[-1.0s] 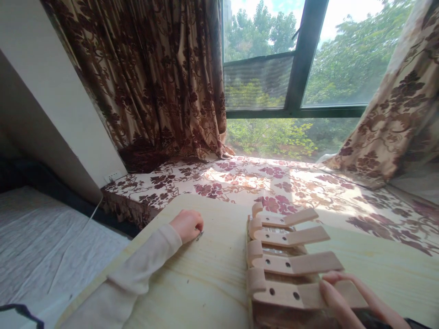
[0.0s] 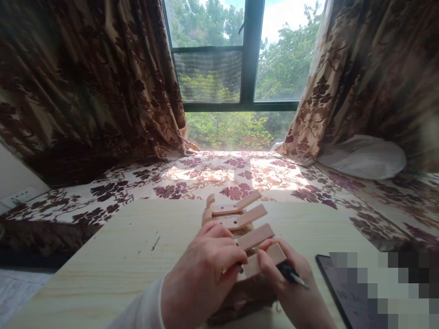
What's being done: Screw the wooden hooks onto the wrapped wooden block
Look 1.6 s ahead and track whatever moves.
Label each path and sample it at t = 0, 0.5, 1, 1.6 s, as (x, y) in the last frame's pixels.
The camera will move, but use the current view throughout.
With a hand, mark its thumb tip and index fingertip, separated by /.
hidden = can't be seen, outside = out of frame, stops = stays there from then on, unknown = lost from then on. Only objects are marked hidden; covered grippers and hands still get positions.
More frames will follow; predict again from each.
left hand: (238, 261)/(246, 275) (249, 260)/(240, 282) (251, 261)/(242, 279) (253, 264)/(244, 276)

